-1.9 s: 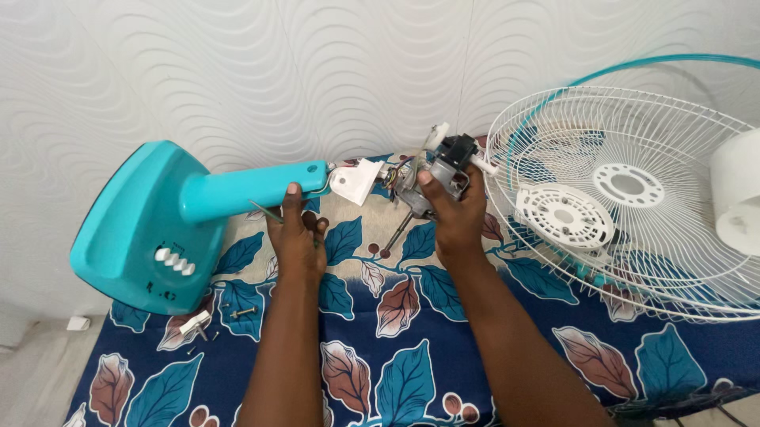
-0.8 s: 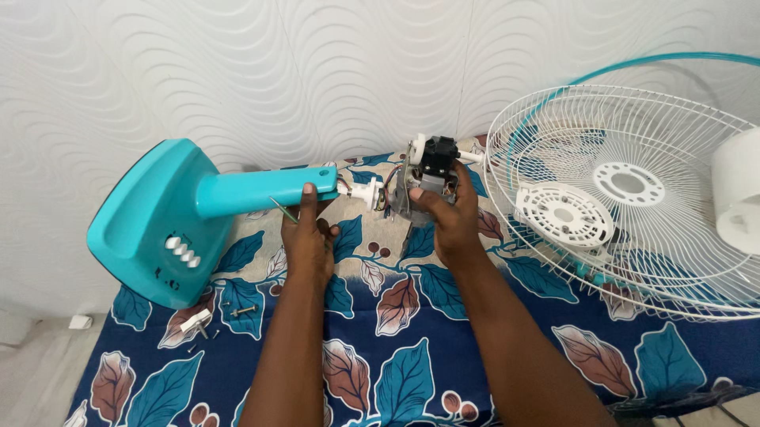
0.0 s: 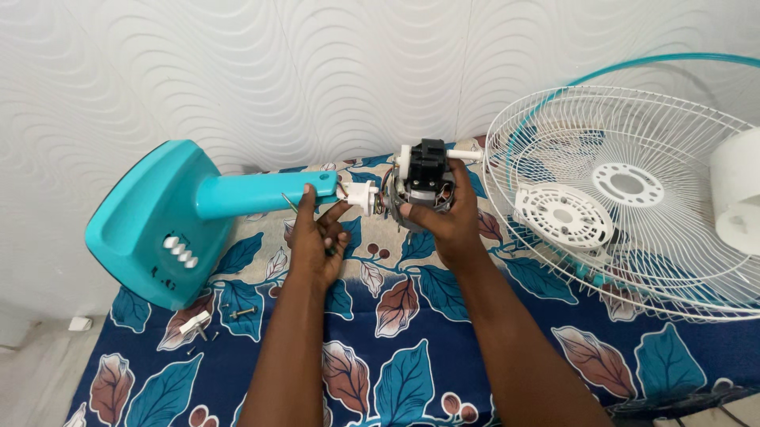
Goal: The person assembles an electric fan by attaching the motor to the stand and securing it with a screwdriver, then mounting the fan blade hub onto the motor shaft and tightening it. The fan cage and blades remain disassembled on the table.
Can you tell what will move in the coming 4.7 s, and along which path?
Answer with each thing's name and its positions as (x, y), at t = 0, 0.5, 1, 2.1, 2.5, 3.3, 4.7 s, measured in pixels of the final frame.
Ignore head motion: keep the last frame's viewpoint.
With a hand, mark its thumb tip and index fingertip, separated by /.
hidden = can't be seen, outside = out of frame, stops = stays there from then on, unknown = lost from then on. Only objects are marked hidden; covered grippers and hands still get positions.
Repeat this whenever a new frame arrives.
fan motor with white bracket: (420, 181) (418, 183) (422, 182) (420, 185) (417, 187) (415, 197) (413, 198)
left hand: (307, 188)/(329, 195) (306, 189)/(323, 192) (309, 189)/(334, 194) (307, 189)/(333, 195) (311, 191)/(325, 205) (324, 199)/(328, 216) (313, 193)/(333, 205)
right hand: (406, 210)/(422, 163) (406, 211)/(420, 162) (412, 205)/(425, 158) (411, 206)/(419, 165) (409, 207)/(418, 164) (409, 183)/(426, 184) (413, 180)/(424, 187)

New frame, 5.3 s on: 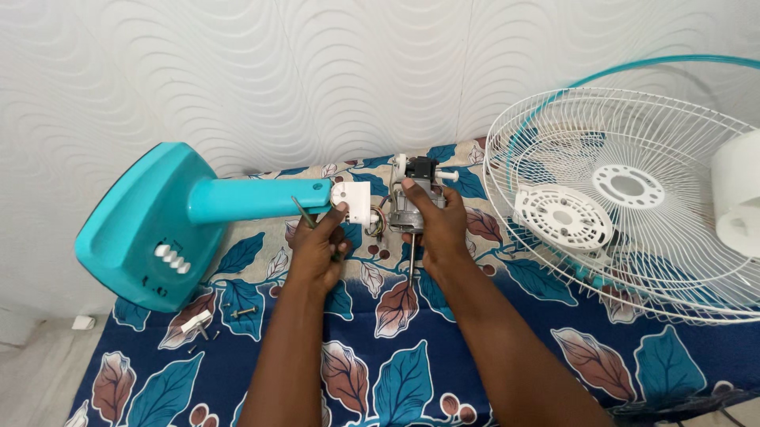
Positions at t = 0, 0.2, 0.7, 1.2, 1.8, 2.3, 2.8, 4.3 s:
teal fan stand: (178, 217) (176, 217) (184, 219) (181, 217) (181, 217) (192, 218) (193, 218) (215, 213)
green-handled screwdriver: (308, 218) (305, 218) (308, 220) (306, 219) (292, 216) (301, 219) (302, 219) (314, 215)
left hand: (345, 206)/(334, 203) (340, 209)/(334, 202) (347, 213)/(335, 217) (346, 211)/(336, 214) (306, 195)/(333, 207) (328, 198)/(342, 215) (332, 201)/(343, 217) (341, 199)/(345, 217)
right hand: (406, 184)/(423, 188) (404, 185)/(422, 189) (402, 188)/(430, 193) (369, 252)/(368, 186) (367, 228)/(376, 188) (366, 230)/(375, 191) (367, 231)/(376, 195) (367, 234)/(373, 206)

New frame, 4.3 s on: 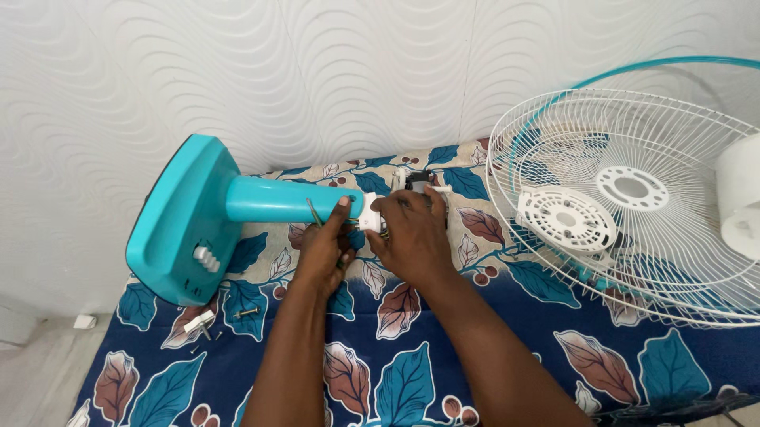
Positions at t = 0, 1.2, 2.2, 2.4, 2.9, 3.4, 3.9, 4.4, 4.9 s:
green-handled screwdriver: (316, 216) (316, 222) (337, 288) stops
long metal bolt: (246, 312) (246, 312) hidden hidden (352, 226) stops
left hand: (343, 200)/(347, 217) (341, 203)/(350, 219) (276, 278)/(265, 259) (253, 311)/(242, 296) (347, 232)/(345, 227) (347, 231)/(346, 219) (344, 224)/(351, 223) (338, 219)/(346, 226) (337, 218)/(345, 223)
right hand: (368, 235)/(375, 207) (359, 231)/(352, 195) (357, 229)/(352, 201) (357, 230)/(352, 202) (356, 236)/(361, 192) (356, 235)/(367, 197) (358, 225)/(361, 213) (353, 229)/(359, 212) (349, 233)/(362, 209)

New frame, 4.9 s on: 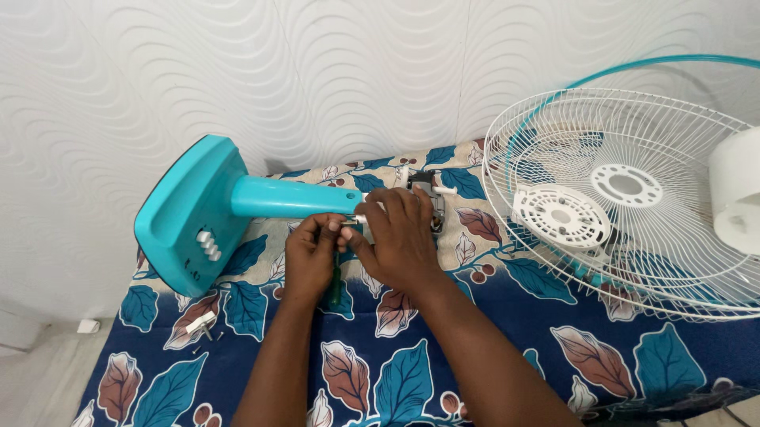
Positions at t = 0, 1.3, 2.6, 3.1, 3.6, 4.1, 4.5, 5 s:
long metal bolt: (350, 221) (348, 226) (356, 213) (357, 211) (366, 202) (377, 194) (380, 194) (368, 209)
left hand: (336, 219)/(344, 224) (323, 212)/(342, 240) (302, 226)/(300, 228) (314, 197)/(323, 204) (331, 198)/(324, 193) (335, 200)/(331, 193) (340, 199)/(339, 195) (353, 201)/(350, 197)
right hand: (348, 233)/(360, 209) (362, 225)/(357, 219) (363, 219)/(365, 212) (367, 216)/(367, 208) (374, 213)/(373, 205) (385, 204)/(387, 190) (386, 205)/(388, 197) (378, 211)/(379, 205)

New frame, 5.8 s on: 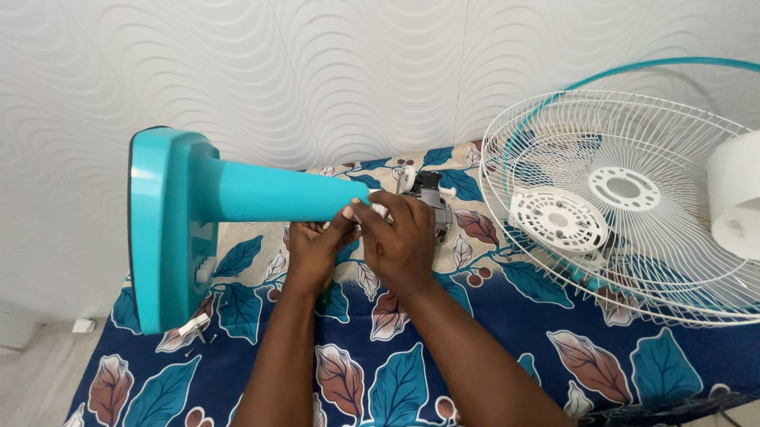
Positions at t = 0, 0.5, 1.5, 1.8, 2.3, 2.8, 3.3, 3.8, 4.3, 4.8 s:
left hand: (349, 208)/(346, 204) (344, 208)/(342, 206) (303, 229)/(302, 226) (344, 234)/(336, 229) (343, 220)/(340, 212) (328, 217)/(335, 210) (315, 201)/(336, 204) (328, 198)/(337, 194) (330, 200)/(337, 197) (328, 199)/(336, 191)
right hand: (364, 219)/(355, 205) (350, 228)/(354, 199) (362, 226)/(352, 200) (360, 226)/(350, 201) (358, 228)/(350, 202) (359, 226)/(351, 200) (358, 226)/(350, 201) (358, 230)/(350, 201) (358, 234)/(351, 201) (333, 300)/(331, 283)

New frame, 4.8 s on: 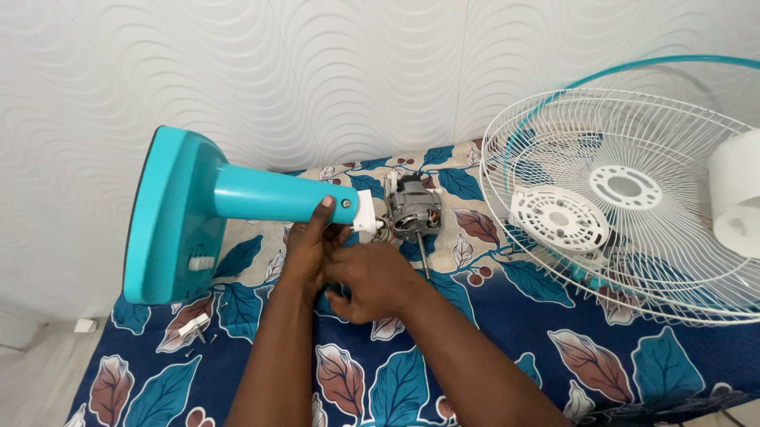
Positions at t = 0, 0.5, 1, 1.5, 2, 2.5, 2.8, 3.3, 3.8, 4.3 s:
green-handled screwdriver: (335, 289) (328, 292) (326, 272) (375, 209) (371, 211) stops
right hand: (333, 301)/(331, 284) (341, 303)/(327, 282) (330, 278)/(323, 259) (366, 213)/(371, 202) (364, 216)/(365, 199) (357, 219)/(361, 196) (365, 215)/(366, 183) (358, 218)/(366, 182) (353, 216)/(357, 186) (357, 223)/(363, 183)

